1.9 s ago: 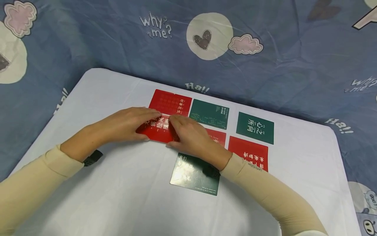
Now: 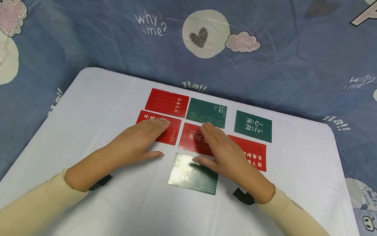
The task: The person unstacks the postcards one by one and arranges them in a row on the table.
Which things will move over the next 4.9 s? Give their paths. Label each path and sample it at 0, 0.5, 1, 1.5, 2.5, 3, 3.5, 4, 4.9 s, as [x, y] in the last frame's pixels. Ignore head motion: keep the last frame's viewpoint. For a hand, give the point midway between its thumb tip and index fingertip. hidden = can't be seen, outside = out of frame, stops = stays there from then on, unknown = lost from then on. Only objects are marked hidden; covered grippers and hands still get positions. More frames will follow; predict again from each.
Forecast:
green postcard with three lines of white text: [193, 173] [193, 173] [193, 173] [193, 172] [194, 173] [193, 175] [193, 173] [192, 174] [183, 170]
left hand: [160, 141] [170, 160] [173, 170] [173, 168] [175, 168] [173, 169] [173, 170] [175, 172] [162, 166]
right hand: [191, 144] [200, 164] [204, 179] [205, 178] [205, 175] [204, 178] [204, 179] [206, 178] [196, 175]

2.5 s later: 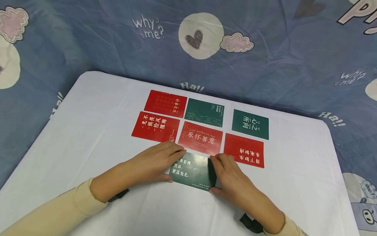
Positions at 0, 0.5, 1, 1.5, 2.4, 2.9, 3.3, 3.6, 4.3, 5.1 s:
green postcard with three lines of white text: [193, 171] [192, 172] [192, 171] [191, 171] [182, 167] [165, 164] [152, 162] [147, 160] [145, 158] [150, 160]
left hand: [174, 166] [173, 168] [173, 168] [174, 170] [161, 165] [146, 162] [135, 159] [130, 157] [127, 158] [136, 153]
right hand: [204, 173] [203, 176] [203, 176] [205, 176] [195, 172] [178, 170] [164, 169] [158, 167] [156, 166] [167, 159]

